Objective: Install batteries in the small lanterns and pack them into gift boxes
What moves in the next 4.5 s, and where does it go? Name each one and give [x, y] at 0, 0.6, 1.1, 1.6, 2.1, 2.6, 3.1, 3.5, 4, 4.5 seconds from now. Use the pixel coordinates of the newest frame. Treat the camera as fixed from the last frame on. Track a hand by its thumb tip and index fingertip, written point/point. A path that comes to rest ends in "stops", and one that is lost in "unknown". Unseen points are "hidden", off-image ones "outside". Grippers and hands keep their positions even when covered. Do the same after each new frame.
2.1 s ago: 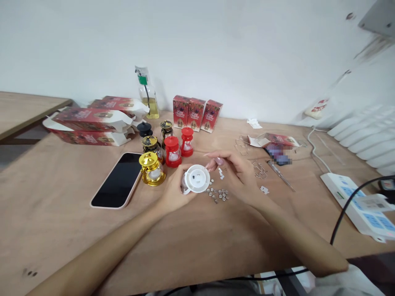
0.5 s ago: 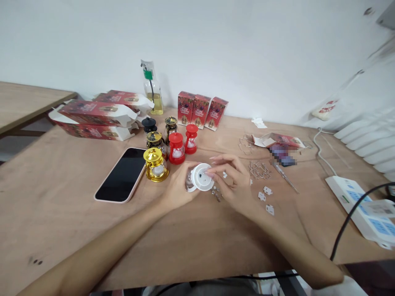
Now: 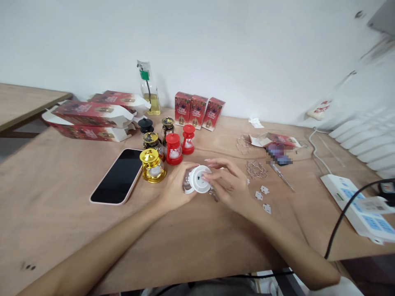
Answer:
white mini lantern: [199, 179] [198, 178] [199, 178] [190, 171] [187, 170] [194, 171] [194, 170] [194, 172] [195, 173] [200, 173]
thin wire lantern handle: hidden hidden hidden hidden [241, 146] [214, 183] [214, 183] [215, 183] [214, 185] [218, 187]
right hand: [209, 177]/[203, 179] [200, 193]/[197, 174] [204, 192]/[199, 174] [236, 149]/[254, 146] [236, 149]/[245, 145] [209, 191]/[213, 174] [208, 189]/[213, 173] [210, 189]/[211, 173] [209, 192]/[211, 174] [210, 193]/[213, 178]

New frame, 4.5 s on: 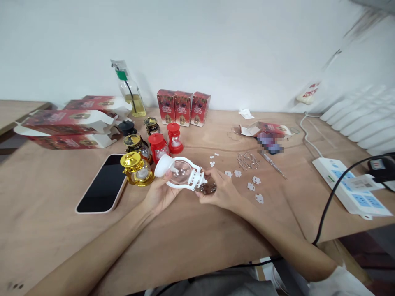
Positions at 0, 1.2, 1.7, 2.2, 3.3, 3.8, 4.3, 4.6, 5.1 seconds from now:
red gift box: [66, 121] [66, 121] [66, 121] [66, 121] [155, 107] [185, 107] [175, 112] [173, 115] [168, 110]
right hand: [200, 191]/[201, 175] [185, 179]/[156, 186] unknown

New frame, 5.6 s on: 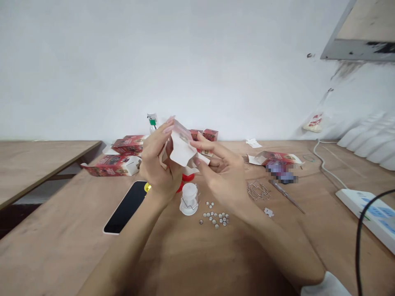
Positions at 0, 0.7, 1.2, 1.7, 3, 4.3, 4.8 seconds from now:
white mini lantern: [189, 199] [189, 199] [189, 199] [189, 199] [189, 199] [186, 206] [201, 177]
red gift box: [183, 147] [196, 148] [193, 147] [184, 152] [198, 153] [172, 135] [190, 145]
left hand: [179, 148]/[173, 129] [196, 154]/[194, 133] [208, 163]/[203, 139] [194, 161]/[190, 140] [223, 198]/[209, 138] [177, 158]/[146, 92] [194, 167]/[179, 114]
right hand: [195, 160]/[186, 146] [207, 148]/[208, 131] [207, 140]/[201, 142] [218, 135]/[202, 143] [203, 165]/[202, 133] [191, 201]/[180, 199] unknown

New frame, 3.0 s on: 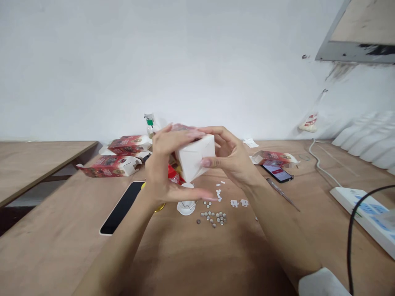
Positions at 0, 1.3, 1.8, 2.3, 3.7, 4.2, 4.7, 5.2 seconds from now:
white mini lantern: [186, 204] [183, 206] [197, 180] [224, 132] hidden hidden hidden hidden
red gift box: [194, 154] [169, 135] [187, 145] [209, 168] stops
left hand: [219, 197]/[204, 139] [174, 158]/[142, 93] [191, 167]/[176, 114] [215, 186]/[197, 149] [210, 180]/[197, 135] [209, 183]/[212, 152] [208, 174]/[186, 142] [208, 173]/[188, 139]
right hand: [199, 165]/[199, 133] [188, 201]/[178, 199] unknown

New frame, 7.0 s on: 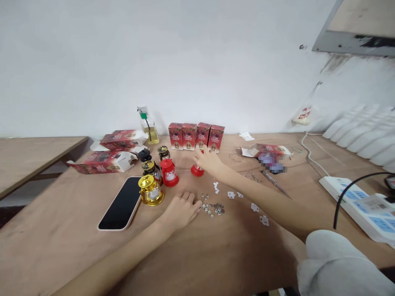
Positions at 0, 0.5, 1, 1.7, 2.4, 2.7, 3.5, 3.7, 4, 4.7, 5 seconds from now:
red mini lantern: [199, 164] [208, 183] [204, 192] [204, 194] [211, 183] [210, 182] [207, 189] [211, 183] [212, 180] [208, 184] [207, 187]
silver button battery: hidden [196, 198] [194, 190] [199, 191] hidden hidden hidden hidden hidden hidden hidden
silver button battery: hidden hidden hidden hidden [199, 200] [193, 184] [205, 185] hidden hidden hidden hidden
silver button battery: hidden hidden hidden hidden hidden hidden hidden hidden [206, 206] [197, 180] [209, 184]
left hand: [198, 209]/[195, 208] [193, 199]/[194, 201] [187, 194]/[193, 190] [190, 193]/[198, 189] [199, 199]/[197, 200] [192, 186]/[191, 185] [198, 185]/[205, 183] [194, 185]/[195, 184] [207, 209]/[204, 205] [195, 180]/[191, 180] [204, 183]/[207, 182]
right hand: [203, 159]/[198, 159] [197, 194]/[206, 179] [202, 198]/[205, 181] [202, 198]/[206, 182] [204, 190]/[212, 178] [204, 191]/[211, 178] [204, 195]/[209, 179] [205, 191]/[212, 178] [205, 189]/[213, 177] [205, 192]/[210, 179] [204, 194]/[209, 179]

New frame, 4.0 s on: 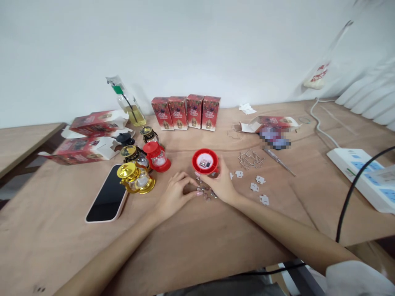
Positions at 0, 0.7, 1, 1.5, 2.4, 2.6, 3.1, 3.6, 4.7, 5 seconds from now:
red mini lantern: [206, 163] [201, 168] [199, 171] [198, 174] [198, 173] [198, 175] [198, 174] [205, 168] [176, 188] [176, 188]
silver button battery: [201, 190] [185, 165] [198, 170] [197, 173] [197, 173] [197, 176] hidden hidden hidden hidden
left hand: [202, 194]/[198, 189] [182, 166]/[178, 166] [193, 169]/[196, 168] [192, 171]/[195, 171] [190, 174]/[195, 173] [188, 179]/[197, 175] [176, 197]/[185, 186] [114, 214]/[94, 190] [185, 194]/[176, 174] [186, 191]/[177, 174]
right hand: [197, 173]/[206, 159] [198, 177]/[203, 161] [196, 179]/[201, 162] [197, 179]/[200, 162] [199, 179]/[201, 162] [197, 178]/[200, 162] [197, 180]/[200, 163] [199, 176]/[205, 161] [224, 174]/[228, 171] [226, 177]/[230, 173]

